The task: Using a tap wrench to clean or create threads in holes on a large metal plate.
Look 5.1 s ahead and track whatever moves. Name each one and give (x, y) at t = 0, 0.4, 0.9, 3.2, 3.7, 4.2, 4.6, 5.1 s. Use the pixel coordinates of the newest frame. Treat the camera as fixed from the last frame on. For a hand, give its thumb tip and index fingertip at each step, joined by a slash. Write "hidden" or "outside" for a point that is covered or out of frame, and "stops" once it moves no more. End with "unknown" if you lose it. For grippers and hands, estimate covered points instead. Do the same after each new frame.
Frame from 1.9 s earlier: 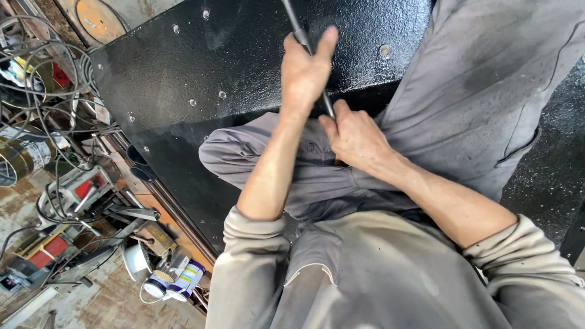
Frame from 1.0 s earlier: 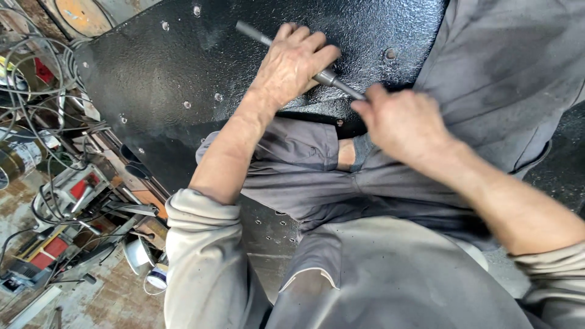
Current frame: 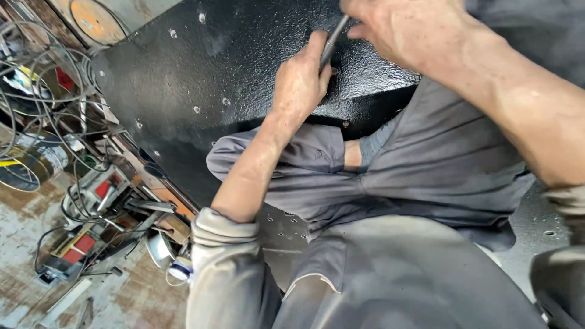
steel tap wrench with threading tap: (323, 63) (316, 82) (307, 79) (309, 59) (315, 69) (319, 72) stops
left hand: (324, 67)/(318, 41) (328, 77)/(341, 64) (329, 94)/(328, 90) (325, 43)/(312, 35) (318, 42)/(308, 39) (337, 67)/(334, 45) (342, 101)/(335, 49) (326, 63)/(292, 43)
right hand: (353, 44)/(366, 18) (363, 84)/(389, 78) (339, 129)/(352, 138) (352, 14)/(364, 4) (284, 42)/(304, 30) (343, 54)/(370, 27) (351, 90)/(369, 84) (341, 119)/(354, 114)

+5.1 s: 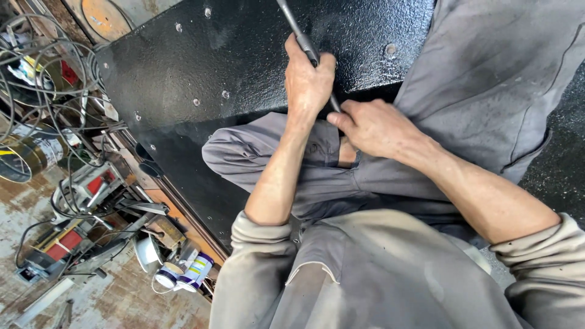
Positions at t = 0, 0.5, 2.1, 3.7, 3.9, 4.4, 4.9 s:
steel tap wrench with threading tap: (317, 65) (315, 64) (324, 49) (323, 56) (319, 61) (317, 58) (305, 62)
left hand: (325, 54)/(294, 36) (322, 67)/(329, 33) (329, 53)/(321, 28) (333, 47)/(323, 30) (340, 67)/(338, 45) (346, 37)/(324, 5) (314, 146)/(323, 130)
right hand: (337, 108)/(351, 106) (346, 41)/(363, 16) (342, 40)/(344, 10) (354, 21)/outside (369, 48)/(383, 39) (317, 147)/(315, 135) (303, 86)/(299, 71)

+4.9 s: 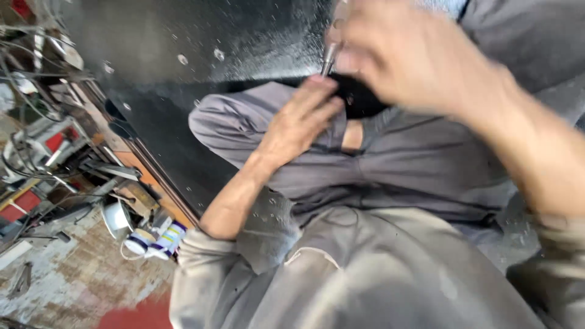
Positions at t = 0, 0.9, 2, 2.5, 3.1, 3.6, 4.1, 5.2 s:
steel tap wrench with threading tap: (337, 32) (341, 30) (341, 34) (342, 36) (344, 30) (337, 25) (336, 25) (350, 36)
left hand: (326, 131)/(339, 115) (275, 90)/(267, 71) outside (272, 32)/outside (390, 133)/(382, 119) (354, 85)/(343, 89) (345, 84)/(319, 36) (394, 22)/outside
right hand: (340, 63)/(335, 42) outside (323, 162)/(334, 135) outside outside outside outside outside

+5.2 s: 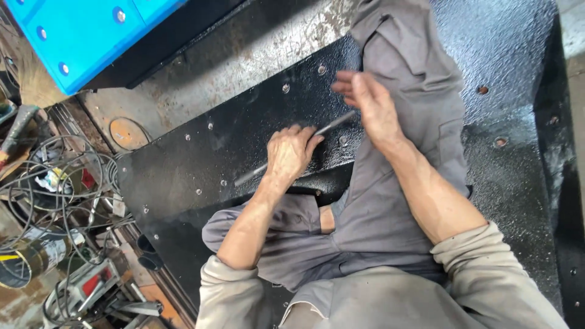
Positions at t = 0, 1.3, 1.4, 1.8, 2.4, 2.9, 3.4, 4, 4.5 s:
steel tap wrench with threading tap: (297, 148) (289, 152) (288, 154) (289, 151) (299, 147) (326, 123) (323, 127) (313, 133) (296, 142)
left hand: (320, 135)/(312, 122) (266, 136)/(263, 132) (267, 135)/(263, 134) (269, 135)/(263, 138) (268, 133)/(262, 141) (276, 142)/(272, 132) (281, 148)/(278, 149) (228, 148)/(236, 128) (268, 133)/(276, 128)
right hand: (360, 77)/(341, 74) (327, 187)/(311, 151) (328, 185)/(314, 154) (334, 178)/(319, 149) (339, 163)/(329, 144) (396, 122)/(393, 108) (365, 102)/(369, 112) (302, 136)/(299, 127) (303, 150)/(295, 142)

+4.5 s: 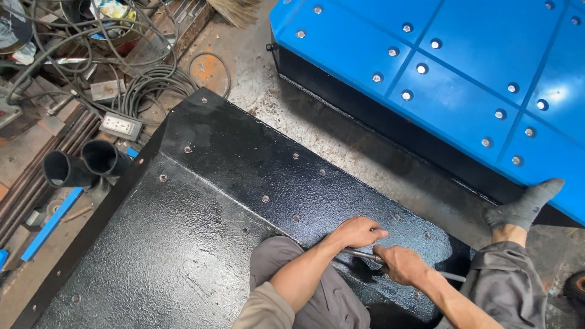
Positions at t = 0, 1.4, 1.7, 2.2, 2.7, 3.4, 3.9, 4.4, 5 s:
steel tap wrench with threading tap: (391, 261) (465, 246) (564, 309) (502, 319) outside outside (393, 327) outside (385, 319)
left hand: (386, 236)/(380, 234) (406, 245)/(411, 246) (371, 203)/(371, 205) (263, 252)/(250, 235) (273, 259)/(259, 241) (272, 261)/(260, 243) (270, 260)/(258, 243) (270, 259)/(258, 242) outside
right hand: (386, 270)/(384, 258) (451, 254)/(456, 245) (524, 297)/(526, 296) (483, 320)/(500, 312) (441, 325)/(453, 319) (400, 328)/(410, 322) (389, 327)/(390, 317) outside/(376, 325) (379, 311)/(389, 306)

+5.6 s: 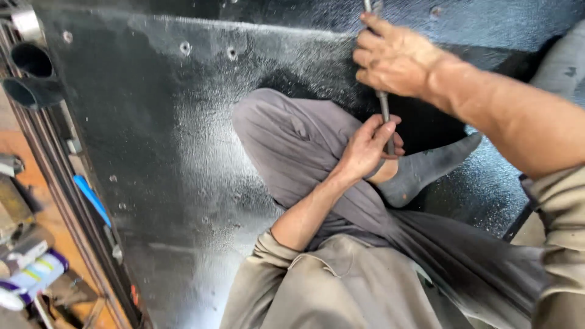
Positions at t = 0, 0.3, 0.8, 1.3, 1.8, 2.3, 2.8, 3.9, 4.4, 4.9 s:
steel tap wrench with threading tap: (378, 66) (392, 62) (397, 64) (387, 61) (385, 62) (386, 68) (395, 68) (378, 44) (388, 59) (370, 61)
left hand: (390, 124)/(397, 121) (354, 127)/(353, 114) (296, 114)/(299, 94) (385, 107)/(383, 90) (404, 110)/(415, 107) (403, 105)/(415, 102) (326, 112)/(317, 93) (391, 21)/outside (410, 41)/(408, 4) (332, 31)/(323, 39)
right hand: (383, 74)/(371, 69) (384, 75)/(385, 67) (386, 68)/(394, 62) (384, 65)/(381, 56) (376, 66)/(384, 49) (389, 83)/(362, 46) (390, 76)/(390, 70) (451, 14)/(452, 12) (464, 59)/(459, 41) (441, 45)/(459, 39)

